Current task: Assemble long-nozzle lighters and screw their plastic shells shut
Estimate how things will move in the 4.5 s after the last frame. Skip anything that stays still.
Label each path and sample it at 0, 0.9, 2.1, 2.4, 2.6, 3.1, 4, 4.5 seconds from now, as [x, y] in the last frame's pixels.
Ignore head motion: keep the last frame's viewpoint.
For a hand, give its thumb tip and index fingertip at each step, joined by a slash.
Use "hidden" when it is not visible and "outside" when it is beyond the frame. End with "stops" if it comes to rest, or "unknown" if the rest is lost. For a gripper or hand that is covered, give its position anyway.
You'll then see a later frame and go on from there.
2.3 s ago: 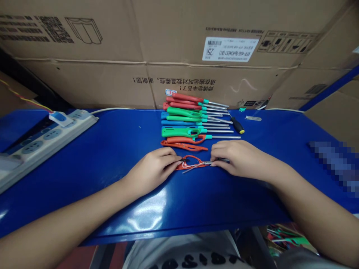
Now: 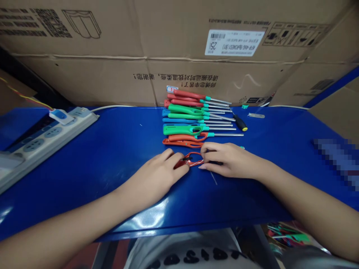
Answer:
left hand: [178, 173]/[187, 168] [178, 177]/[187, 171] [177, 176]/[189, 170] [177, 174]/[190, 169] [178, 173]/[192, 167] [179, 173]/[194, 168] [184, 172]/[191, 163] [185, 170]/[193, 157]
right hand: [203, 169]/[204, 167] [203, 170]/[196, 168] [205, 175]/[195, 168] [242, 114]/[237, 111] [252, 112]/[251, 104] [246, 114]/[241, 110] [248, 119]/[251, 120] [241, 107]/[241, 112]

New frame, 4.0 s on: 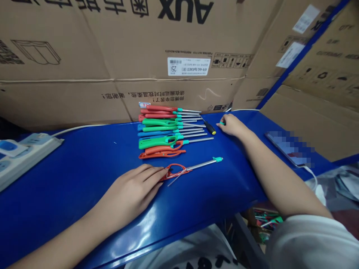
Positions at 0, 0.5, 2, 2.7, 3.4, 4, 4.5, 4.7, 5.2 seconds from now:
orange lighter body with long metal nozzle: [174, 173] [174, 172] [164, 178] [162, 178] [169, 176] [168, 175] [168, 173] [161, 173] [161, 175]
small teal plastic trigger: hidden [205, 116] [170, 173] [169, 173] [172, 174] [169, 173] [172, 170] stops
clear plastic gas tank: [215, 122] [215, 122] [215, 122] [215, 122] [221, 123] [224, 123] [174, 155] [166, 164] [162, 168]
left hand: [161, 184]/[169, 173] [163, 181]/[170, 167] [164, 182]/[168, 175] [165, 183]/[166, 177] [163, 185]/[171, 173] [159, 186]/[162, 178] [162, 181]/[167, 174] [166, 182]/[168, 168] [165, 176]/[170, 171]
right hand: [217, 124]/[219, 124] [205, 116]/[207, 120] [179, 172]/[180, 175] [182, 173]/[180, 177] [192, 143]/[189, 139] [224, 126]/[227, 127] [178, 163]/[178, 160] [172, 172]/[172, 168] [169, 181]/[165, 177]

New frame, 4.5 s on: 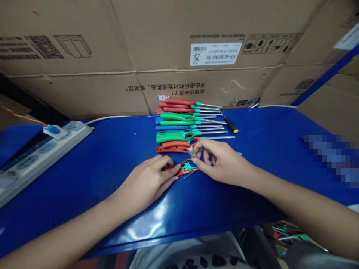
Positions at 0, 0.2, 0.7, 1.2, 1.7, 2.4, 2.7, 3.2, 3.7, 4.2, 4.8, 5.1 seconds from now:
orange lighter body with long metal nozzle: [185, 170] [177, 168] [176, 171] [177, 169] [178, 170] [178, 169] stops
clear plastic gas tank: [192, 152] [183, 160] [180, 164] [165, 159] [170, 165] [171, 165] [171, 165] [172, 167] [174, 168] stops
left hand: [177, 176]/[183, 170] [181, 177]/[184, 163] [181, 172]/[186, 167] [170, 161]/[173, 155] [178, 166]/[180, 165] [178, 167]/[181, 165] [178, 167]/[181, 166] [180, 168]/[182, 167] [182, 168]/[184, 168] [182, 168]/[182, 167] stops
right hand: [195, 160]/[196, 157] [188, 168]/[188, 165] [185, 177]/[181, 172] [191, 176]/[190, 175] [189, 163]/[190, 164] [190, 164]/[189, 165] [190, 164]/[189, 165] [189, 164]/[188, 166] [187, 163]/[188, 166] [186, 163]/[192, 164] [185, 164]/[191, 166] [185, 160]/[192, 165]

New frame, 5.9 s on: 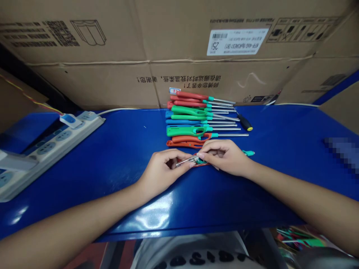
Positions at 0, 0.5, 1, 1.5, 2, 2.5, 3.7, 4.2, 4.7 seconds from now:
clear plastic gas tank: [186, 161] [186, 160] [183, 161] [179, 166] [180, 166] hidden [184, 166] stops
left hand: [194, 164]/[194, 160] [194, 162]/[193, 160] [191, 163]/[191, 158] [185, 169]/[187, 166] [187, 169]/[190, 167] [186, 169]/[187, 170] stops
right hand: [198, 157]/[198, 159] [198, 157]/[201, 158] [199, 155]/[198, 155] [202, 150]/[198, 151] [202, 160]/[194, 159] [205, 176]/[190, 172] [212, 161]/[209, 160] [212, 165]/[209, 166] [210, 164]/[206, 165]

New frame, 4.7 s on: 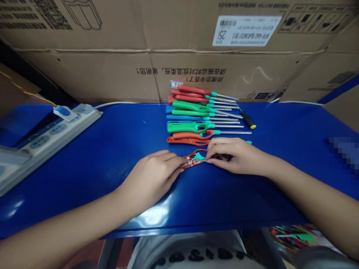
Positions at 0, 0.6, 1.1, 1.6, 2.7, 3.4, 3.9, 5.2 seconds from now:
orange plastic shell cover: [189, 141] [189, 141] [189, 141] [189, 141] [189, 141] [189, 141] [193, 146] [192, 157]
left hand: [184, 168]/[188, 165] [184, 167]/[188, 164] [187, 172]/[200, 161] [183, 169]/[200, 161] [180, 165]/[200, 161] [186, 165]/[197, 158] [183, 155]/[190, 142] [181, 166]/[186, 158]
right hand: [211, 162]/[207, 163] [211, 159]/[208, 159] [210, 158]/[208, 158] [211, 154]/[208, 154] [219, 156]/[217, 159] [214, 147]/[205, 144] [209, 145]/[210, 144] [214, 162]/[218, 158]

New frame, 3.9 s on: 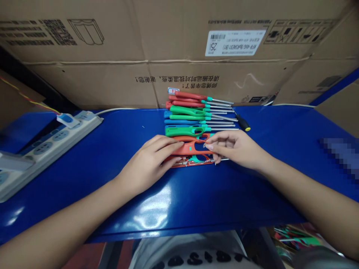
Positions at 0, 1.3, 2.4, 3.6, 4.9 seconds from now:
orange plastic shell cover: [190, 149] [190, 159] [190, 160] [190, 156] [188, 158]
left hand: [180, 158]/[186, 145] [179, 169]/[184, 161] [186, 170]/[189, 153] [186, 166]/[187, 161] [179, 164]/[183, 157]
right hand: [204, 147]/[206, 147] [210, 164]/[214, 160] [207, 157]/[206, 156] [204, 161]/[201, 155] [206, 157]/[203, 153]

